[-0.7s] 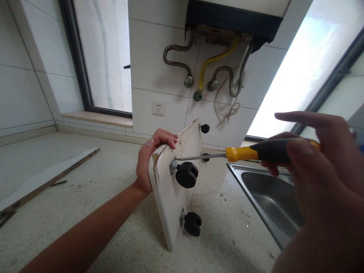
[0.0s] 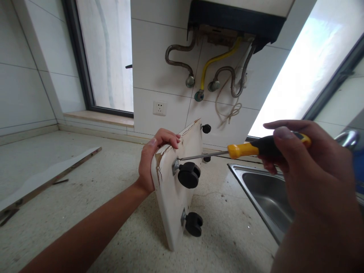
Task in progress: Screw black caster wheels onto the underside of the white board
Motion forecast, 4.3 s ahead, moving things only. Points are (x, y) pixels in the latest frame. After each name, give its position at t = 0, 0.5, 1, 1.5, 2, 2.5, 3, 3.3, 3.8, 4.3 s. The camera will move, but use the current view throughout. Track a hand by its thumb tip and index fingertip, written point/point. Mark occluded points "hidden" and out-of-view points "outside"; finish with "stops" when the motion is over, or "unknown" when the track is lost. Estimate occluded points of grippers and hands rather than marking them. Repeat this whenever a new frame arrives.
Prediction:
yellow and black screwdriver: (246, 149) (246, 149) (246, 150) (246, 149) (246, 149) (247, 150) (247, 150) (246, 150) (250, 152) (323, 158)
small metal screw: (179, 159) (180, 160) (180, 159) (180, 159) (180, 159) (180, 159) (181, 159) (198, 164) hidden hidden
left hand: (153, 134)/(176, 151) (153, 135)/(176, 151) (153, 135)/(176, 151) (153, 135)/(175, 151) (153, 135)/(176, 151) (153, 135)/(176, 151) (170, 134)/(181, 151) (182, 160)/(183, 162) (177, 160)/(178, 163) (178, 152)/(177, 160)
right hand: (269, 127)/(265, 128) (267, 127)/(265, 128) (269, 127)/(266, 129) (271, 126)/(268, 128) (270, 126)/(267, 131) (269, 128)/(269, 137) (273, 127)/(272, 138) (276, 126)/(269, 137) (283, 128)/(266, 139) outside/(359, 145)

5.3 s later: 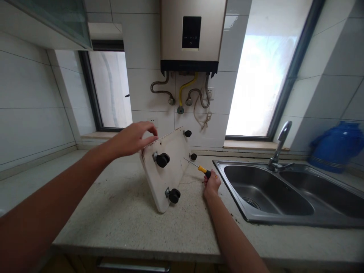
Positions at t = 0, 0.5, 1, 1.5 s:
left hand: (155, 138)/(153, 137) (111, 188)/(103, 192) (115, 167)/(115, 171) (152, 167)/(157, 165)

